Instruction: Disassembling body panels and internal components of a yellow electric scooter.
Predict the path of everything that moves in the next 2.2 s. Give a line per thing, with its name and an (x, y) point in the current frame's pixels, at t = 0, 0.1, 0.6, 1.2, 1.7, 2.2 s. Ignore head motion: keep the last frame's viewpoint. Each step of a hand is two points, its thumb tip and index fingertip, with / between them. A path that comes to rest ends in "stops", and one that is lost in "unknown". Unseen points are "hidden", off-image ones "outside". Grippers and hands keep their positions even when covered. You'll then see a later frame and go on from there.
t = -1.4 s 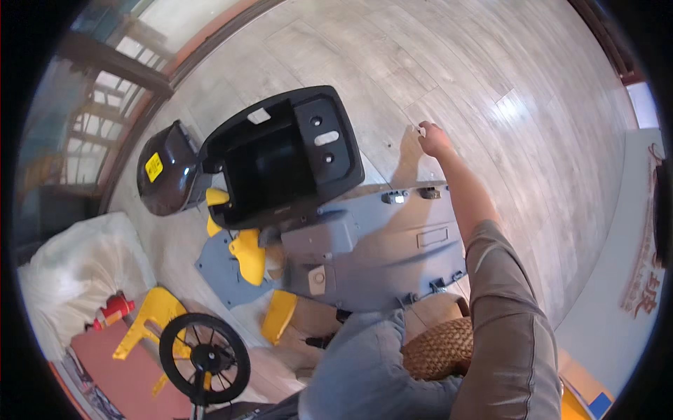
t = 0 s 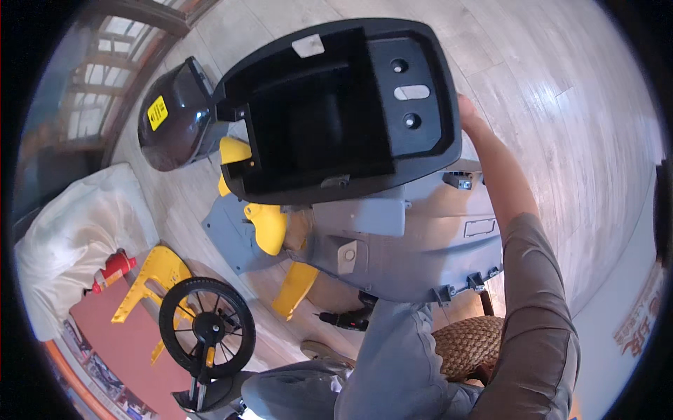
left hand: outside (311, 419)/outside outside outside outside (439, 379)/(430, 375)
right hand: (450, 106)/(446, 101) (450, 107)/(447, 104) (524, 179)/(526, 178) outside outside outside

